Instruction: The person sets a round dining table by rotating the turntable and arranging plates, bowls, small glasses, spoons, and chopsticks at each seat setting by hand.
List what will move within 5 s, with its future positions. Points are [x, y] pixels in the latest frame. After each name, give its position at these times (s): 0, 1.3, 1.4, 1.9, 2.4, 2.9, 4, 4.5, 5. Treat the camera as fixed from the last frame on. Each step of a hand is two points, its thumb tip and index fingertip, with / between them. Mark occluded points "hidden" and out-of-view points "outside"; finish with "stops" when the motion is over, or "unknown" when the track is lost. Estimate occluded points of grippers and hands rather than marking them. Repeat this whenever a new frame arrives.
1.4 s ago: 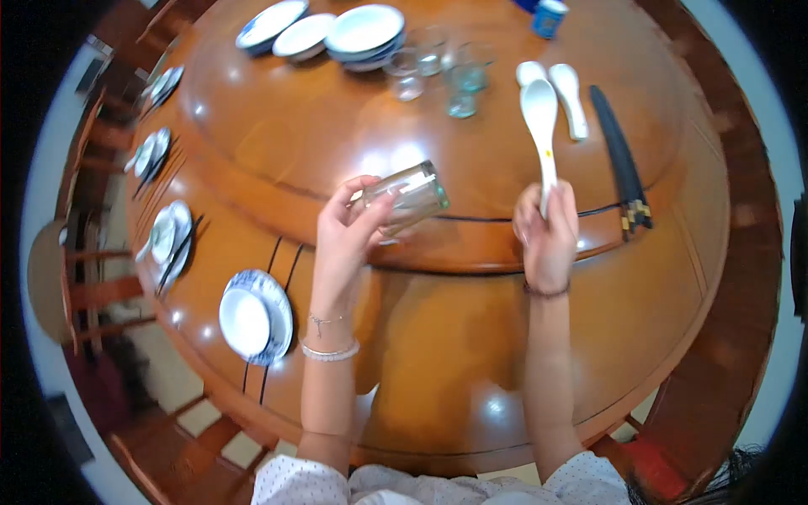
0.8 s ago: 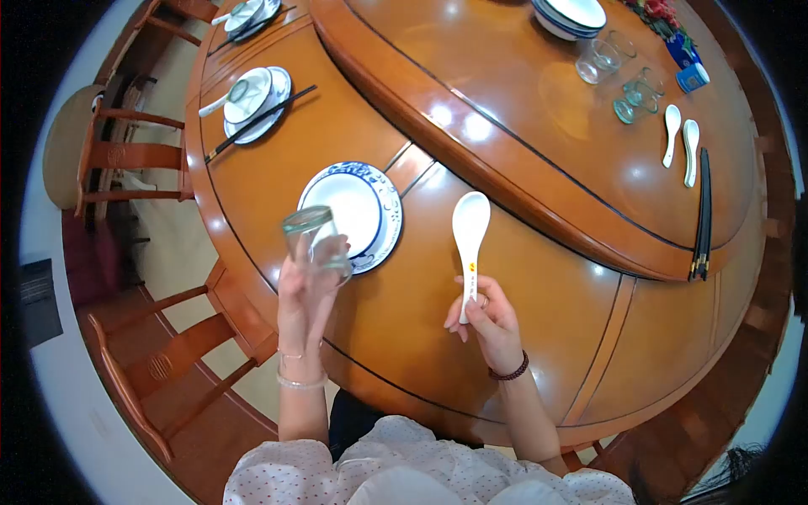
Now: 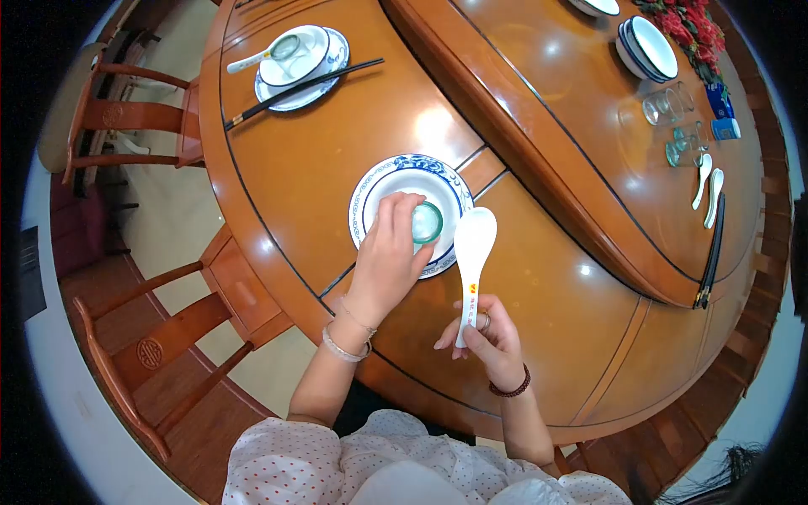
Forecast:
white ceramic spoon: [472, 265] [367, 227] [369, 224] [374, 209] [381, 209] [372, 216] stops
round wooden turntable: [619, 101] [619, 101] [619, 101] [619, 101] [592, 121] [584, 85] [595, 73] stops
pair of black chopsticks: hidden hidden hidden hidden hidden hidden [673, 211] [658, 192] [651, 187]
left hand: [431, 240]/[418, 198] [366, 251]/[353, 277] [366, 250]/[347, 277] [369, 234]/[333, 249] [364, 234]/[338, 235] [335, 228]/[331, 177] [678, 279]/[676, 260] [666, 260]/[660, 240] [664, 247]/[652, 232]
right hand: [464, 328]/[458, 304] [369, 303]/[374, 296] [408, 282]/[415, 290] [533, 217]/[564, 182] [533, 226]/[578, 182] [518, 197]/[554, 148] [679, 310]/[690, 310] [666, 311]/[677, 308] [655, 327]/[663, 321]

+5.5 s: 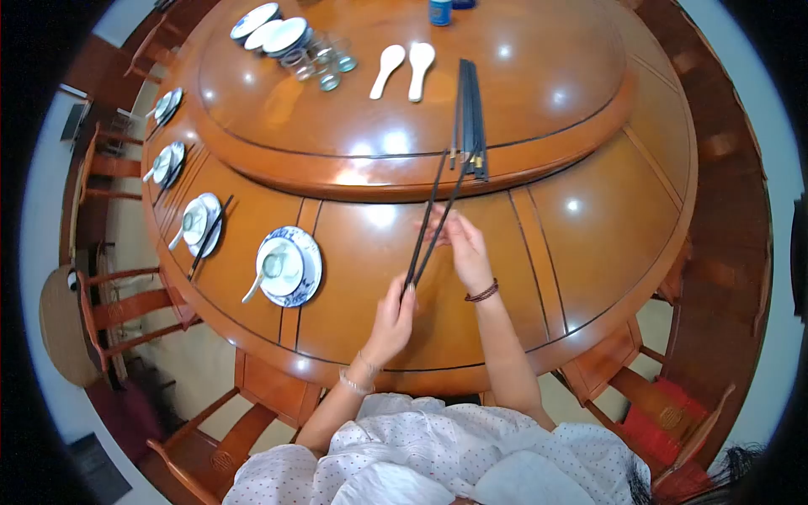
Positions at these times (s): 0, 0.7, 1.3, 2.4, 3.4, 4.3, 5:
round wooden turntable: [410, 57] [410, 57] [410, 57] [410, 57] [334, 50] [391, 43] [404, 109]
pair of black chopsticks: [432, 225] [318, 294] [310, 288] [307, 278] stops
blue-and-white plate: [254, 20] [254, 20] [254, 20] [254, 20] [254, 20] [254, 20] [305, 62]
left hand: [411, 291]/[414, 278] [298, 338]/[313, 335] [292, 315]/[301, 318] [245, 325]/[249, 327] [261, 313]/[266, 311] [400, 218]/[402, 218] [302, 69]/[300, 86]
right hand: [451, 214]/[428, 210] [303, 296]/[306, 310] [298, 298]/[306, 311] [304, 222]/[310, 218] [409, 195]/[403, 159] [398, 154]/[405, 153] [375, 73]/[391, 81]

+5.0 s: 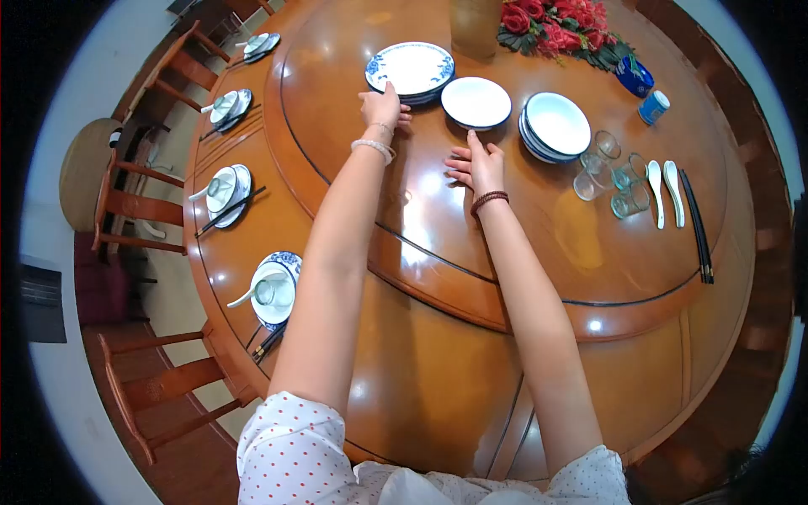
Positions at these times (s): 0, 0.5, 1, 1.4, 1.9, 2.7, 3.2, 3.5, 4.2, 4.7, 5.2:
round wooden turntable: [505, 114] [505, 114] [505, 114] [505, 114] [505, 114] [505, 114] [505, 114] [522, 162] [523, 154] [517, 175] [486, 240]
blue-and-white plate: [409, 68] [426, 86] [402, 171] [396, 391] [420, 399] stops
white bowl with blue rim: [476, 102] [497, 118] [524, 241] [440, 424] [426, 418] [423, 409] stops
clear small glass: [591, 182] [591, 182] [591, 182] [591, 182] [591, 182] [591, 182] [591, 182] [591, 182] [591, 182] [591, 182] [506, 155]
left hand: [389, 80]/[381, 99] [406, 110]/[412, 109] [362, 214]/[351, 195] [370, 415]/[355, 388] [393, 419]/[381, 392] [392, 425]/[374, 397] [369, 422]/[360, 401] [369, 434]/[359, 415] [332, 409]/[338, 398] [367, 338]/[369, 348] [508, 191]/[488, 149]
right hand: [471, 129]/[490, 145] [492, 135]/[502, 143] [530, 275]/[531, 256] [452, 441]/[466, 418] [438, 435]/[452, 417] [431, 424]/[446, 408] [447, 425]/[475, 413] [521, 335]/[535, 305] [455, 301]/[479, 282] [420, 298]/[427, 299] [446, 310]/[454, 319]

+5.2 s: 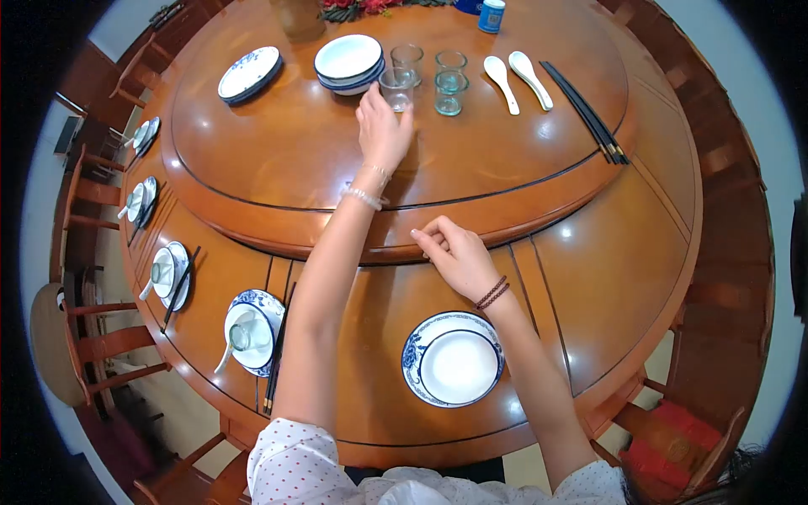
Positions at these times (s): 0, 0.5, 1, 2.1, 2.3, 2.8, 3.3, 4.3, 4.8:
clear small glass: [396, 90] [365, 141] [452, 370] [463, 370] stops
white ceramic spoon: [500, 81] [500, 81] [500, 81] [500, 81] [500, 81] [448, 87] [442, 118] [444, 376] [443, 371]
left hand: [413, 108]/[375, 84] [379, 138]/[342, 127] [442, 392]/[419, 353] [457, 390]/[451, 354] [466, 392]/[446, 347] [475, 271]/[481, 268] [442, 220]/[443, 207] [439, 410]/[431, 418] [445, 401]/[430, 412]
right hand: [416, 237]/[430, 246] [412, 241]/[423, 199] [466, 394]/[477, 352] [460, 400]/[470, 354] [487, 325]/[501, 285] [441, 121]/[463, 118] [433, 157]/[438, 169] [447, 432]/[457, 425] [468, 404]/[478, 395]

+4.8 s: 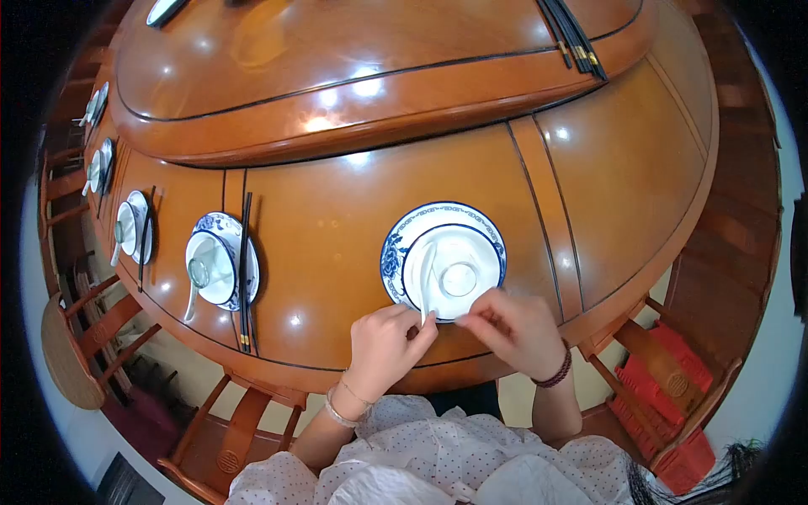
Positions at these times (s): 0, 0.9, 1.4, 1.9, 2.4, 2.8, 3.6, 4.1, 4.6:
round wooden turntable: [366, 32] outside outside outside stops
white ceramic spoon: [427, 280] [428, 320] stops
pair of black chopsticks: hidden [564, 10] [526, 6] [491, 9] [492, 18] [549, 136] [509, 300] [487, 292] [489, 277]
left hand: [433, 318]/[416, 332] [389, 298]/[388, 304] [386, 320]/[386, 308] [381, 316]/[378, 301] [498, 256]/[496, 228] [513, 299]/[507, 249] [502, 344]/[507, 341] [487, 329]/[493, 335] [486, 320]/[488, 338]
right hand: [461, 324]/[474, 311] [478, 112]/[484, 74] [540, 54]/[553, 55] [508, 61]/[525, 61] [517, 76]/[526, 78] [554, 230]/[538, 205] [502, 368]/[492, 355] [487, 343]/[477, 339] [487, 330]/[483, 332]

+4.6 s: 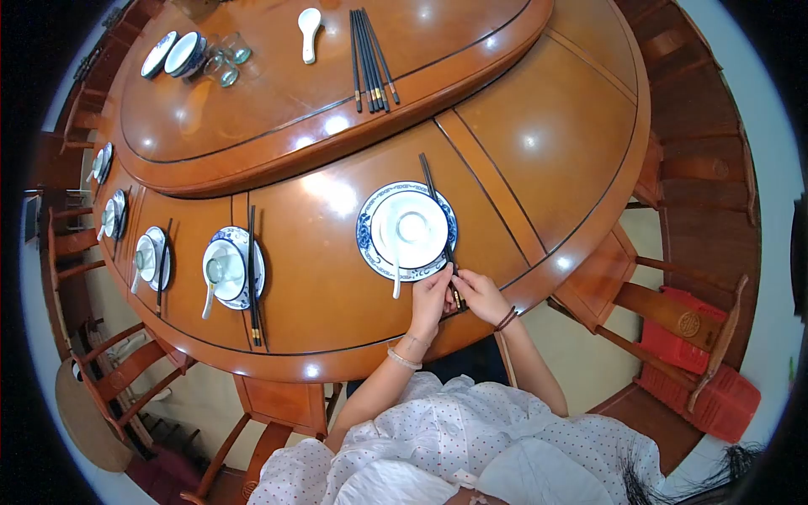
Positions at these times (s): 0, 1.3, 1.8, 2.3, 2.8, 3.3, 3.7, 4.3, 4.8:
round wooden turntable: [316, 57] [316, 57] [250, 32] [240, 36] [228, 37] [234, 43] [234, 32] [318, 9] [325, 10]
blue-and-white plate: [159, 53] [159, 53] [159, 53] [159, 53] [159, 53] [159, 53] [159, 53] [159, 53] [251, 55]
left hand: [448, 266]/[456, 282] [348, 323]/[362, 341] [304, 341]/[319, 337] [262, 312]/[277, 306] [242, 278]/[257, 270] [211, 234]/[218, 221] [197, 130]/[202, 131] [268, 63]/[257, 82] [253, 46]/[258, 61]
right hand: [455, 278]/[454, 284] [465, 185]/[467, 177] [294, 157]/[277, 128] [333, 155]/[295, 121] [411, 113]/[369, 90] [492, 64]/[451, 50] [373, 46]/[374, 43] [368, 91]/[349, 67] [395, 31]/[411, 28]

